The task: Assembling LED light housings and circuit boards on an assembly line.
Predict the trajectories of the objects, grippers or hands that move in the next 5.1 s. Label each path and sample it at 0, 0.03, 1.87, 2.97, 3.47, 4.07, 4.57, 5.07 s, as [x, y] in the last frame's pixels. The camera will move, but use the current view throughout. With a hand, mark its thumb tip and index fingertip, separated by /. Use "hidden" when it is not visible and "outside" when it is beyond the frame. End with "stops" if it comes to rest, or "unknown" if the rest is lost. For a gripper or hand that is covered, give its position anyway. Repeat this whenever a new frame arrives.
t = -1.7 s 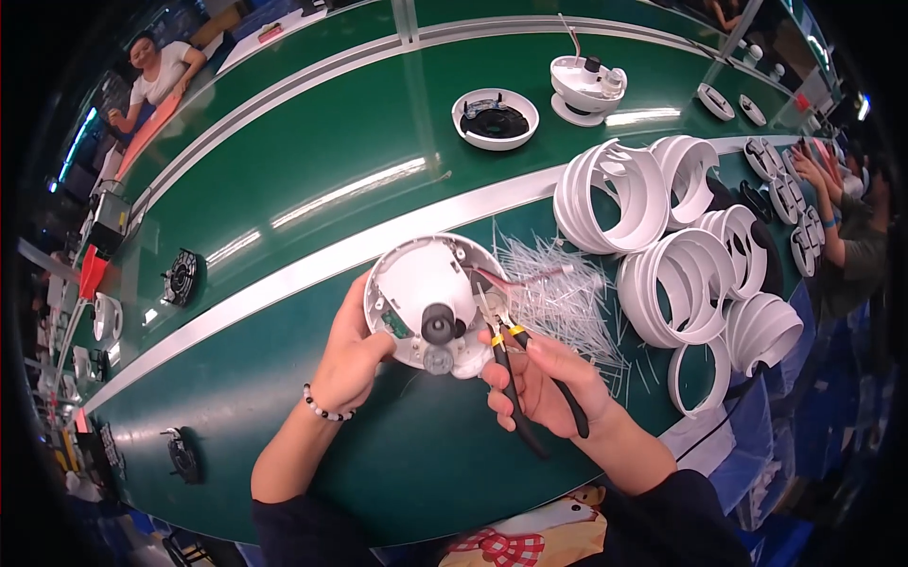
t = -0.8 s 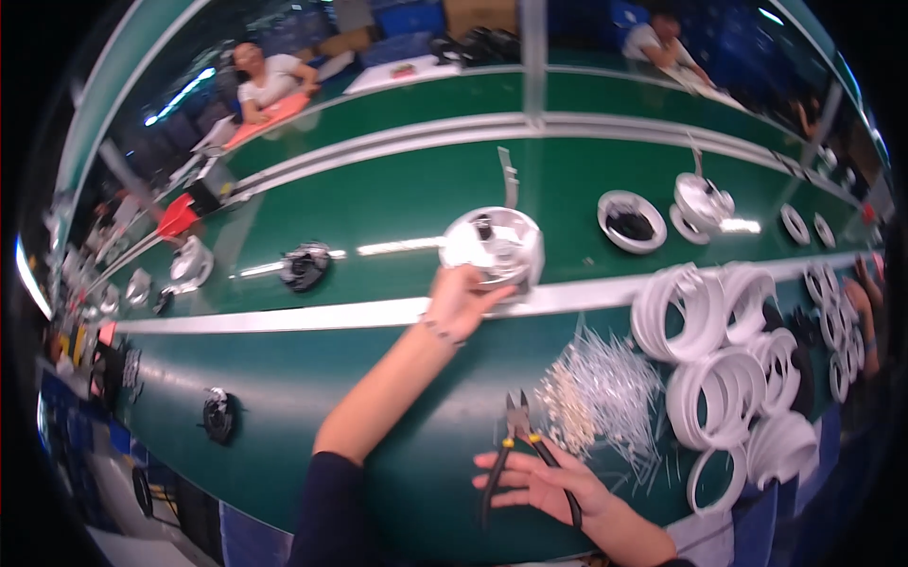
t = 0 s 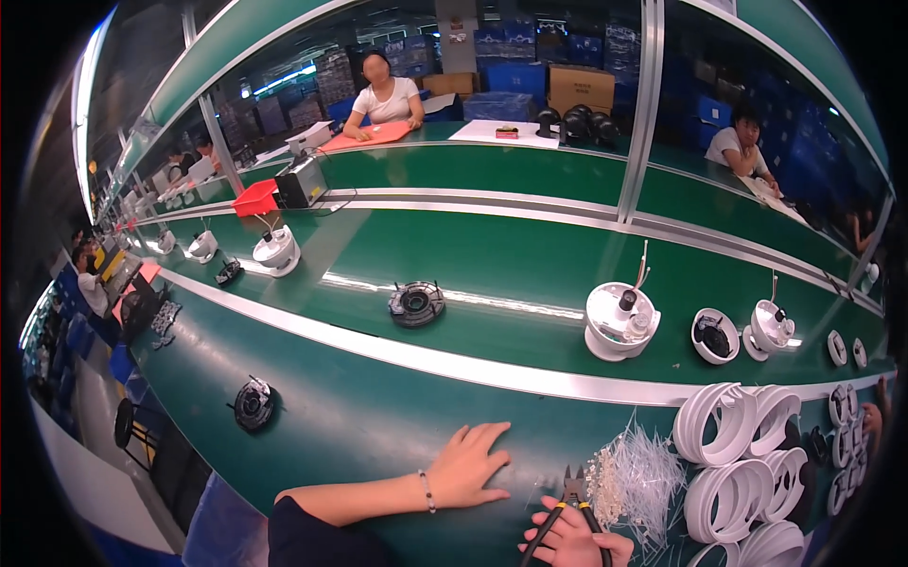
black and yellow cutting pliers: [573, 507] [573, 508] hidden hidden [427, 403] [437, 452] stops
white notched plastic ring: [714, 558] [714, 558] [714, 558] [714, 558] [714, 558] outside [624, 539] [487, 469]
black disc with circuit board: [416, 302] [416, 302] [416, 302] [416, 302] [416, 302] [416, 302] [580, 334] [469, 343]
left hand: [508, 482]/[511, 453] [507, 487]/[507, 459] [409, 360]/[409, 369] [414, 392]/[427, 387] [385, 434]/[392, 434] [563, 316]/[547, 293] [570, 316]/[568, 291] [452, 342]/[449, 327]
right hand: [600, 537]/[547, 502] [601, 536]/[548, 501] outside outside outside outside outside [503, 469]/[528, 466]

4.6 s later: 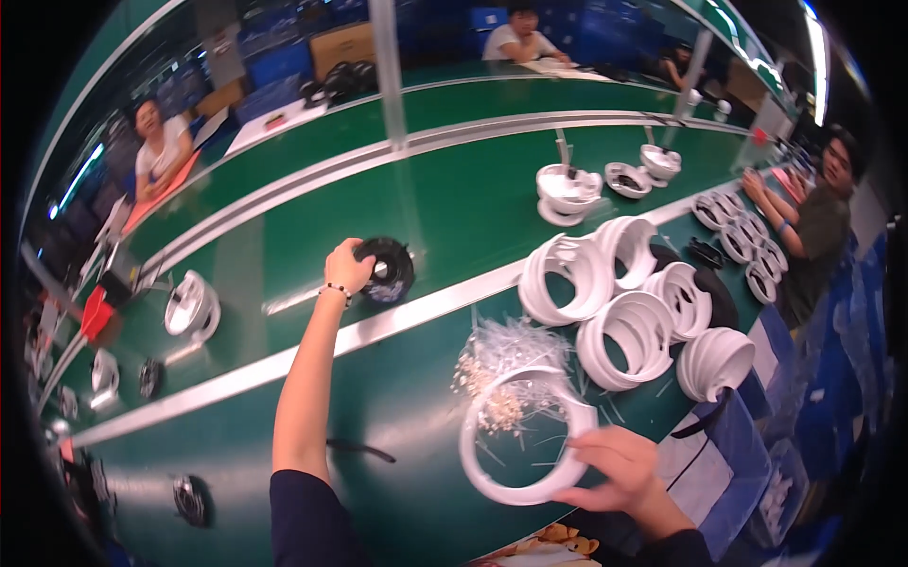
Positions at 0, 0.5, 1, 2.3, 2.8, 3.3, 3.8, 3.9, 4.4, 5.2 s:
white notched plastic ring: [528, 435] [376, 434] [382, 429] [390, 363] [375, 387] [384, 388] [380, 390] [376, 387] [367, 392] [369, 381]
black disc with circuit board: [382, 269] [278, 336] [230, 344] [372, 377] [368, 387] [378, 390] [373, 392] [374, 387] [365, 390] [366, 385]
left hand: [371, 257]/[359, 236] [272, 341]/[265, 329] [233, 348]/[217, 340] [310, 376]/[370, 341] [300, 363]/[357, 338] [319, 378]/[365, 344] [305, 389]/[349, 350] [305, 388]/[348, 347] [297, 389]/[339, 344] [303, 370]/[349, 352]
right hand: [552, 486]/[581, 457] [379, 428]/[399, 413] [387, 477]/[354, 383] [397, 442]/[411, 290] [380, 446]/[375, 319] [390, 449]/[371, 326] [376, 448]/[368, 332] [377, 441]/[376, 323] [368, 440]/[374, 343] [391, 420]/[365, 402]

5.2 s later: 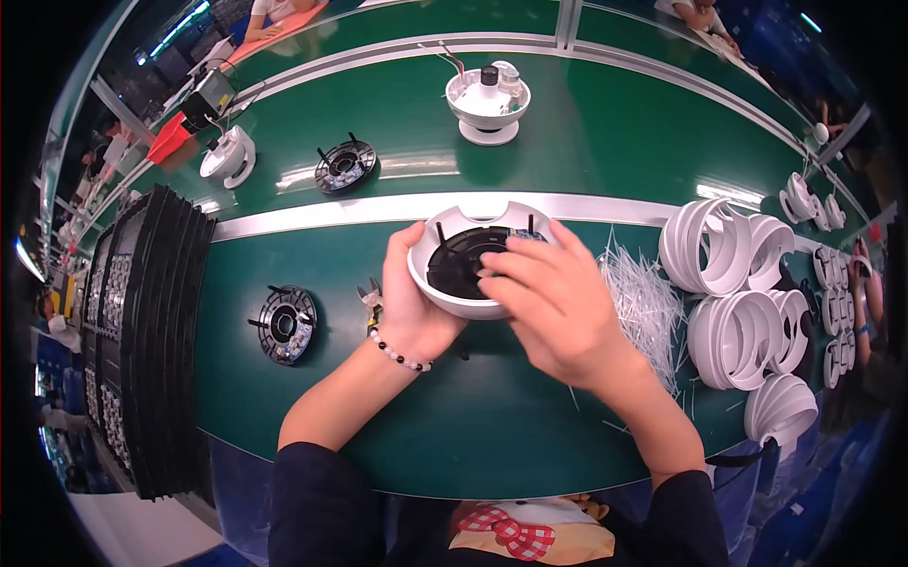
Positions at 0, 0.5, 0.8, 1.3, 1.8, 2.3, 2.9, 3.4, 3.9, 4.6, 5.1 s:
black and yellow cutting pliers: [375, 305] [375, 305] [375, 305] [375, 305] [428, 334] [624, 4] [613, 78] [623, 87] [708, 20] [437, 434] [502, 423]
white notched plastic ring: [480, 261] [473, 267] [303, 128] [542, 141] stops
black disc with circuit board: [477, 264] [471, 270] [303, 129] [541, 143] stops
black disc with circuit board: [346, 166] [346, 166] [346, 166] [346, 166] [409, 192] [348, 268] stops
left hand: [418, 219]/[480, 219] [420, 228]/[471, 220] [260, 141]/[276, 132] [287, 120]/[266, 107] [401, 176]/[413, 148] [400, 156]/[436, 144] [581, 109]/[573, 112] [591, 104]/[585, 102] [606, 159]/[602, 161] [422, 316]/[417, 321] [544, 317]/[557, 295]
right hand: [512, 312]/[497, 280] [503, 364]/[495, 310] [478, 421]/[502, 352] [398, 414]/[411, 320] [472, 361]/[447, 312] [683, 50]/outside [631, 81]/[618, 74] [640, 87]/[629, 83] [725, 71]/[726, 47] [444, 450]/[444, 417] [484, 471]/[497, 431]

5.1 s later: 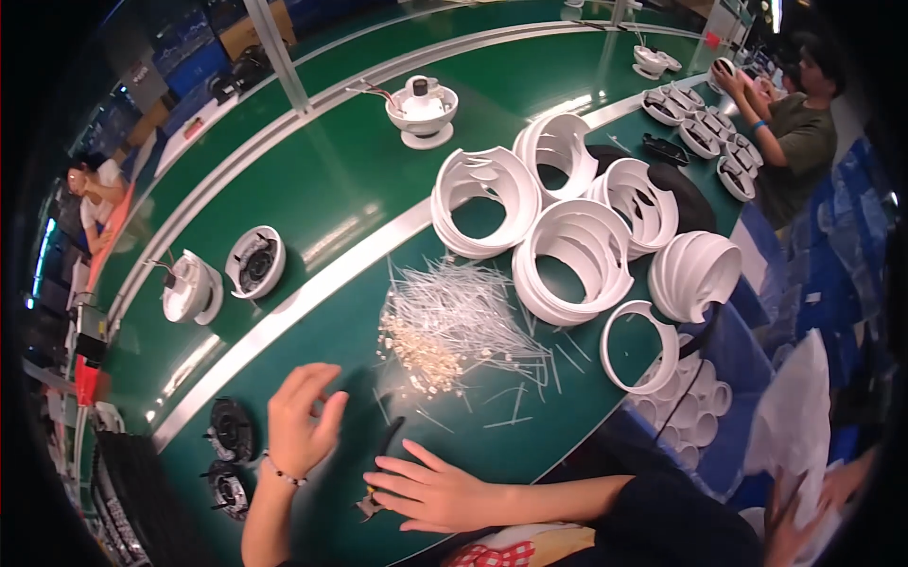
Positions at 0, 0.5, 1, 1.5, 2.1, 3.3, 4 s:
black and yellow cutting pliers: [380, 489] [366, 508] [366, 508] [366, 508] [391, 497] [245, 185] [328, 433]
white notched plastic ring: [640, 347] [624, 352] [476, 427] [286, 457] stops
left hand: [339, 395]/[335, 372] [218, 317]/[211, 307] [195, 392]/[184, 380] [198, 451]/[190, 442] [181, 412]/[176, 402] [228, 210]/[229, 211] [204, 406]/[184, 373]
right hand: [407, 528]/[384, 496] [611, 392]/[621, 382] [524, 474]/[509, 469] [347, 441]/[319, 438] [441, 477]/[394, 454] [268, 158]/[256, 157] [379, 438]/[335, 387]

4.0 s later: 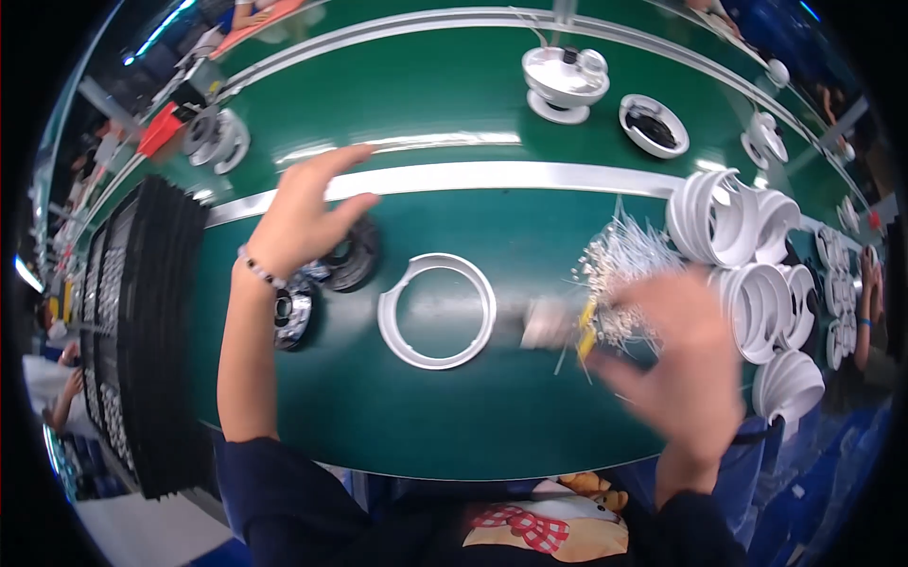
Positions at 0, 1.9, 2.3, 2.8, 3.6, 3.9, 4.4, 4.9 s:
black and yellow cutting pliers: [585, 329] [480, 419] stops
black disc with circuit board: [346, 255] [395, 291] [398, 293] [382, 302] [369, 302] [397, 319] [456, 372] [456, 334]
white notched plastic ring: [437, 310] [372, 283] [389, 290] [368, 299] [353, 302] [386, 323] [445, 377] [445, 329]
left hand: [368, 198]/[371, 147] [314, 266]/[383, 241] [337, 285]/[394, 256] [313, 277]/[393, 251] [339, 274]/[398, 243] [378, 265]/[422, 248] [457, 295]/[494, 294] [476, 321]/[504, 291]
right hand: [600, 361]/[621, 290] [390, 353]/[417, 189] [389, 352]/[428, 213] [394, 366]/[393, 224] [396, 363]/[399, 229] [440, 362]/[421, 248] [542, 361]/[524, 359] [545, 356]/[533, 337]

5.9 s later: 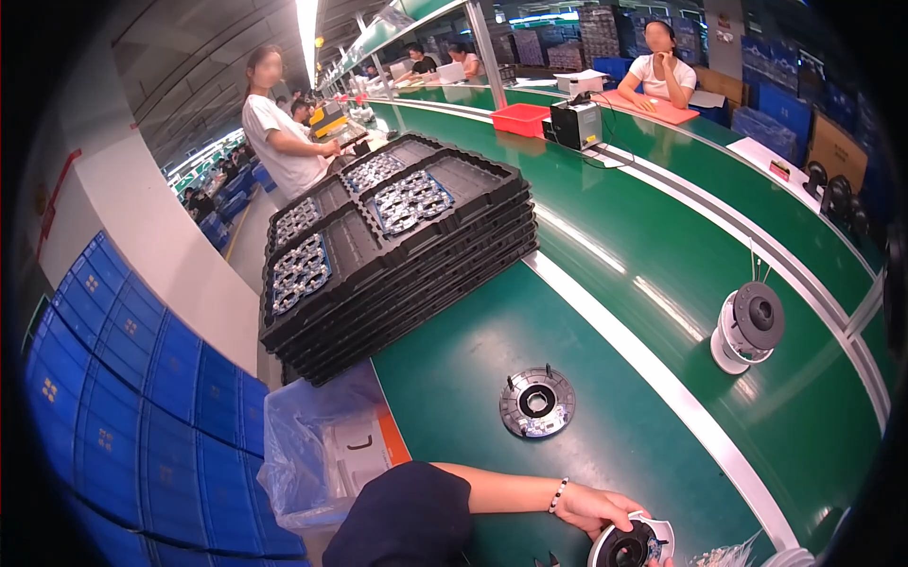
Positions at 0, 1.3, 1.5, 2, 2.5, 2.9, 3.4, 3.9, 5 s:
black disc with circuit board: [629, 549] [804, 385] stops
white notched plastic ring: [631, 546] [808, 387] stops
black disc with circuit board: [759, 315] [759, 315] [768, 337] [707, 421] [771, 96] [841, 411] hidden hidden [750, 538]
left hand: [627, 529]/[654, 522] [769, 353]/[790, 309] [782, 376]/[809, 354] [723, 424]/[731, 413] [800, 149]/[808, 118] [802, 427]/[835, 400] [674, 529]/[672, 521] [804, 470]/[831, 446] [698, 450]/[708, 444]

